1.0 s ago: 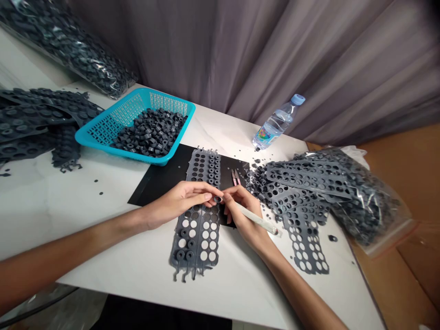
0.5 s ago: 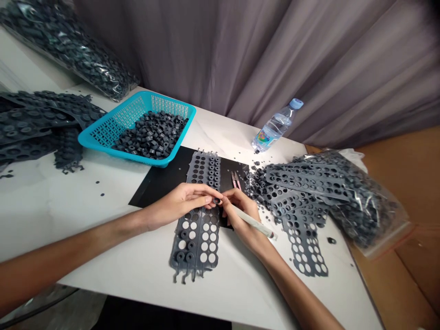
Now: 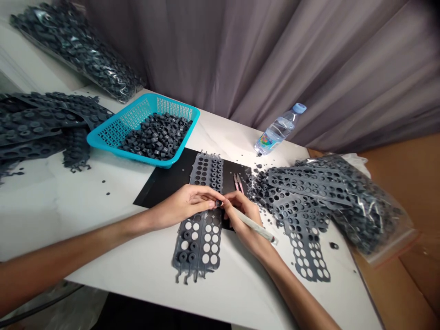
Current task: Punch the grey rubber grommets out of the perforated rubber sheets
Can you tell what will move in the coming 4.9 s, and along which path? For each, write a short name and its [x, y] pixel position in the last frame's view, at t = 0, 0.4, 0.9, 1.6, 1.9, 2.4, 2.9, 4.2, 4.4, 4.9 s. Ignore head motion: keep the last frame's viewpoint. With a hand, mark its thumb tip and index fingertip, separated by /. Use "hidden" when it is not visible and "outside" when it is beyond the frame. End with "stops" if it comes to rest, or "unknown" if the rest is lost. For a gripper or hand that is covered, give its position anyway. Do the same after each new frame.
grey rubber grommet: hidden hidden hidden hidden hidden [218, 197] [216, 179] [217, 195] [215, 196] hidden
left hand: [217, 203]/[225, 200] [162, 139]/[174, 133] [218, 207]/[222, 185] [219, 209]/[222, 196] [218, 207]/[221, 196] [218, 200]/[221, 196] [217, 175]/[216, 178] [220, 191]/[224, 193] [217, 193]/[223, 193] [193, 159]/[193, 152]

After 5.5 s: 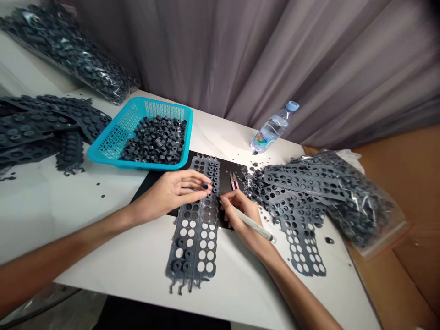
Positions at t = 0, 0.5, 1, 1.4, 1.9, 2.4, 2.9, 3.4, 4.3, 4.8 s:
grey rubber grommet: [206, 186] [208, 195] [208, 198] [207, 195] hidden hidden hidden hidden hidden hidden
left hand: [209, 194]/[210, 184] [211, 205]/[215, 191] [211, 192]/[214, 196] [208, 186]/[213, 194] [185, 164]/[190, 152] [178, 164]/[185, 146] [206, 228]/[212, 188] [211, 224]/[216, 185] [207, 211]/[212, 185] [200, 188]/[203, 186]

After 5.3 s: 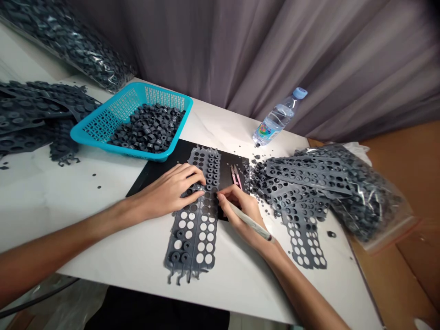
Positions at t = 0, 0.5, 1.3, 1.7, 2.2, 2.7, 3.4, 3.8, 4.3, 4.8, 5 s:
left hand: [203, 190]/[205, 185] [203, 195]/[206, 187] [202, 193]/[206, 188] [201, 194]/[206, 187] [201, 196]/[206, 188] [204, 203]/[210, 184] [205, 211]/[211, 190] [205, 211]/[211, 190] [207, 208]/[212, 190] [208, 185]/[212, 188] [209, 178]/[209, 182]

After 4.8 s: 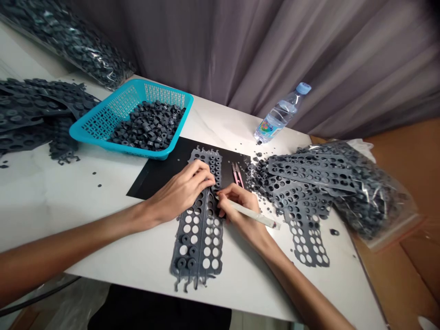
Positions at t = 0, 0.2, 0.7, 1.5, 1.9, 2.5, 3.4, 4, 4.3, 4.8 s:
white pen-shaped craft knife: [250, 213] [249, 212] [253, 211] [254, 207] [251, 207] [258, 207] [255, 206] [247, 205] stops
grey rubber grommet: hidden hidden hidden [215, 188] [216, 187] [214, 178] [213, 179] hidden hidden hidden
left hand: [209, 183]/[213, 186] [210, 176]/[210, 180] [211, 179]/[210, 182] [213, 190]/[218, 186] [215, 189]/[218, 186] [213, 175]/[218, 175] [211, 171]/[219, 172] [204, 181]/[209, 181] [205, 183]/[213, 184] [204, 185]/[214, 189]
right hand: [219, 197]/[220, 202] [219, 196]/[220, 202] [223, 189]/[223, 194] [223, 191]/[225, 195] [223, 191]/[225, 196] [229, 185]/[229, 189] [228, 185]/[228, 191] [220, 188]/[218, 193] stops

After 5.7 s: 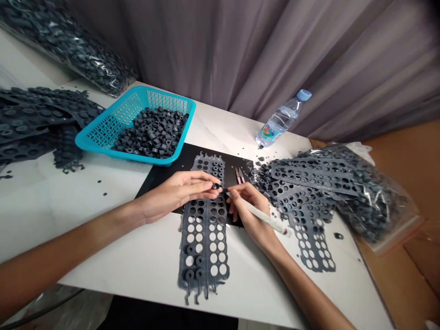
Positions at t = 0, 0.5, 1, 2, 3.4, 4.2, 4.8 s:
grey rubber grommet: hidden hidden hidden hidden [213, 167] [218, 185] hidden
left hand: [214, 184]/[220, 183] [216, 186]/[224, 186] [218, 186]/[224, 185] [223, 191]/[225, 188] [211, 160]/[214, 164] [217, 181]/[224, 183] [177, 143]/[176, 135]

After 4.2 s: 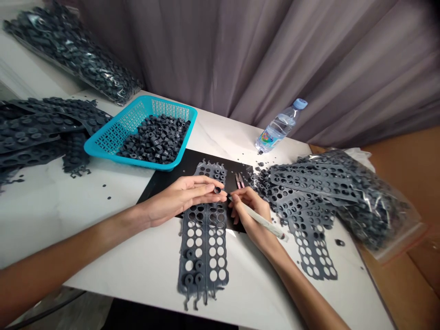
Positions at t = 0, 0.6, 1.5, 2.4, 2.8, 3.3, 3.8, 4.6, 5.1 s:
grey rubber grommet: hidden hidden [215, 195] [214, 189] [215, 189] [211, 182] hidden hidden hidden
left hand: [217, 185]/[223, 187] [179, 149]/[178, 141] [215, 196]/[218, 194] [214, 184]/[221, 184] [214, 185]/[224, 185] [209, 174]/[217, 174] [209, 176]/[217, 171] [221, 201]/[228, 192] [225, 195]/[226, 194]
right hand: [234, 195]/[232, 199] [231, 195]/[230, 200] [225, 198]/[224, 203] [233, 194]/[232, 199] [232, 195]/[231, 200] [231, 196]/[230, 200] [233, 195]/[231, 199] [234, 197]/[232, 200] [233, 199]/[232, 203]

